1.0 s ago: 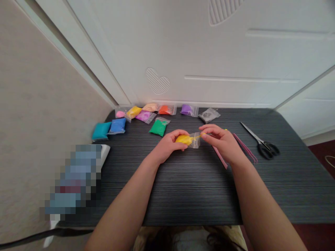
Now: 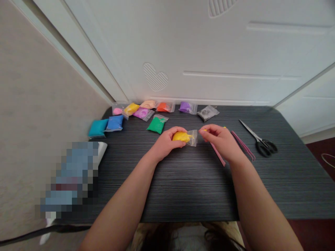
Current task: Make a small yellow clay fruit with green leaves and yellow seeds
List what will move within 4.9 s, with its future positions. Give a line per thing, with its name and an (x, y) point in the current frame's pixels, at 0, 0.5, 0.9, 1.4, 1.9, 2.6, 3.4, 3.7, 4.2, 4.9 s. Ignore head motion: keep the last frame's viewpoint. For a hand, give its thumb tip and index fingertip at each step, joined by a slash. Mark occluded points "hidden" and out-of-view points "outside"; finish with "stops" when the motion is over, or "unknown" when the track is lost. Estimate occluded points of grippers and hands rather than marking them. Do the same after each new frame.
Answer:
bag of yellow clay: (184, 137) (171, 122) (151, 119) (118, 116) (118, 117) (120, 117) (124, 117) (125, 117) stops
small yellow clay piece: (205, 130) (209, 122) (210, 126) (219, 124) hidden hidden hidden hidden hidden hidden
left hand: (186, 145)/(187, 134) (171, 129)/(172, 121) (148, 121)/(155, 113) (111, 117)/(120, 106) (111, 118)/(118, 108) (113, 117)/(121, 109) (116, 117)/(124, 109) (117, 117)/(126, 109) (121, 118)/(129, 110) (123, 118)/(131, 108)
right hand: (202, 133)/(200, 134) (213, 123)/(207, 119) (213, 123)/(211, 126) (221, 120)/(216, 120) (219, 122)/(217, 119) (188, 150)/(182, 142) (187, 154)/(180, 144) (186, 150)/(180, 137) (189, 157)/(189, 148) (197, 138)/(189, 136)

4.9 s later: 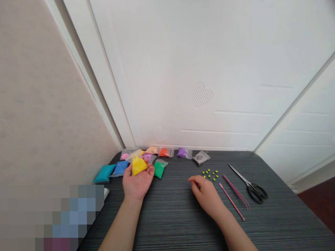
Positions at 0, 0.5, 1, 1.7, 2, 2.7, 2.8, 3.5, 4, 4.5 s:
bag of yellow clay: (138, 164) (143, 165) stops
left hand: (135, 165)/(142, 157) (141, 165)/(149, 159) stops
right hand: (195, 183)/(187, 182) (192, 180)/(191, 180) (192, 188)/(184, 186) (189, 189)/(183, 185) (188, 188)/(182, 186) (187, 189)/(180, 186) (186, 190)/(180, 187) (186, 190)/(181, 189) (186, 190)/(180, 187) (185, 191)/(178, 189)

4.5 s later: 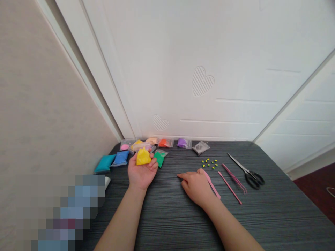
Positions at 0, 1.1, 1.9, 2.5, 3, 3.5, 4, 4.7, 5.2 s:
bag of yellow clay: (143, 155) (143, 156) (145, 156) (157, 158) (163, 161) (165, 162) (165, 163) (166, 165) (173, 173)
left hand: (140, 154)/(150, 150) (140, 154)/(150, 150) (141, 155)/(152, 151) (154, 155)/(165, 153) (159, 156)/(170, 158) (161, 156)/(173, 159) (162, 157)/(173, 160) (163, 158)/(174, 163) (171, 165)/(178, 171)
right hand: (184, 178)/(178, 176) (182, 185)/(178, 185) (188, 182)/(183, 178) (183, 176)/(186, 181) (185, 177)/(182, 176) (182, 178)/(183, 182) (183, 180)/(181, 181) (185, 179)/(181, 174) (190, 173)/(184, 170)

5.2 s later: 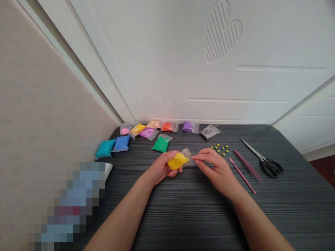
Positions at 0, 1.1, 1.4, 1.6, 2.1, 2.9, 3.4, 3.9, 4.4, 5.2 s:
bag of yellow clay: (178, 160) (179, 165) (175, 172) (175, 167) (180, 161) (183, 158) (182, 156) (178, 152) (170, 148) (173, 150)
left hand: (176, 153)/(183, 158) (182, 159)/(187, 165) (171, 156)/(179, 155) (131, 155)/(135, 152) (147, 154)/(149, 148) (186, 162)/(183, 152) (187, 162)/(184, 153) (181, 155)/(179, 150) (172, 150)/(171, 146) (175, 151)/(174, 147)
right hand: (199, 162)/(191, 159) (192, 168)/(186, 166) (188, 175)/(184, 174) (189, 175)/(185, 171) (193, 169)/(189, 165) (195, 164)/(191, 161) (194, 164)/(191, 161) (201, 159)/(198, 159) (194, 163)/(191, 164) (189, 166)/(189, 167)

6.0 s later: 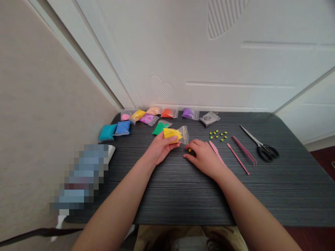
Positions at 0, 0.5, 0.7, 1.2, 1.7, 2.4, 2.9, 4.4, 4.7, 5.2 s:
bag of yellow clay: (174, 135) (176, 138) (176, 141) (176, 137) (177, 138) (177, 139) (180, 142) stops
left hand: (178, 138)/(176, 133) (181, 144)/(178, 135) (182, 144)/(178, 138) (181, 142)/(178, 134) (182, 143)/(181, 135) (183, 143)/(185, 137) (185, 147)/(185, 140) (183, 143)/(185, 140) (181, 142)/(184, 140) (179, 140)/(180, 138)
right hand: (186, 155)/(185, 150) (192, 146)/(188, 141) (191, 146)/(186, 142) (190, 146)/(185, 141) (189, 145)/(185, 142) (187, 146)/(181, 139) (193, 141)/(189, 140) (193, 140)/(189, 142) (193, 141)/(190, 144) (193, 142)/(190, 145)

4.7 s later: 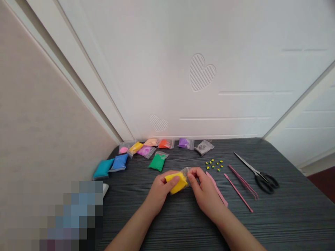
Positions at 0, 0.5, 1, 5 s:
bag of yellow clay: (178, 181) (178, 180) (174, 188) (180, 157)
small yellow clay piece: (186, 185) (186, 185) hidden (188, 176)
left hand: (178, 178)/(181, 174) (176, 176)/(177, 172) (173, 176)/(174, 177) unknown
right hand: (190, 176)/(187, 179) (189, 178)/(187, 181) (186, 182)/(185, 187) (188, 181)/(186, 179)

